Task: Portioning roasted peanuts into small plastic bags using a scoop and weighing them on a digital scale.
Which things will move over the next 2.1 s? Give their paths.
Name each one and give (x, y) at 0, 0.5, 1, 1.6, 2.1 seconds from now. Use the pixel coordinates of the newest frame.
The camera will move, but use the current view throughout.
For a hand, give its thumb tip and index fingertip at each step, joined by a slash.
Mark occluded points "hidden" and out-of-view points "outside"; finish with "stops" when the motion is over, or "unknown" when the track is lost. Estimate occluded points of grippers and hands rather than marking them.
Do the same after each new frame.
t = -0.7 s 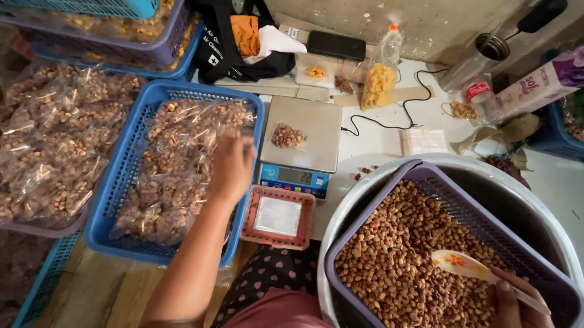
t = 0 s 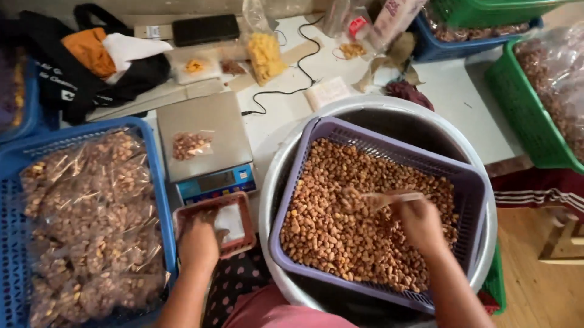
white plastic scoop: (376, 199) (370, 194) (386, 183) (395, 178) (420, 189)
small clear plastic bag: (228, 223) (218, 187) (326, 217) (326, 209) (303, 179)
left hand: (229, 230)/(218, 213) (225, 197)/(245, 185) (327, 216)/(331, 217) (339, 223)/(339, 218) (303, 176)/(307, 184)
right hand: (395, 204)/(389, 201) (385, 185)/(379, 193) (405, 174)/(395, 173) (416, 178)/(403, 179) (442, 201)/(434, 191)

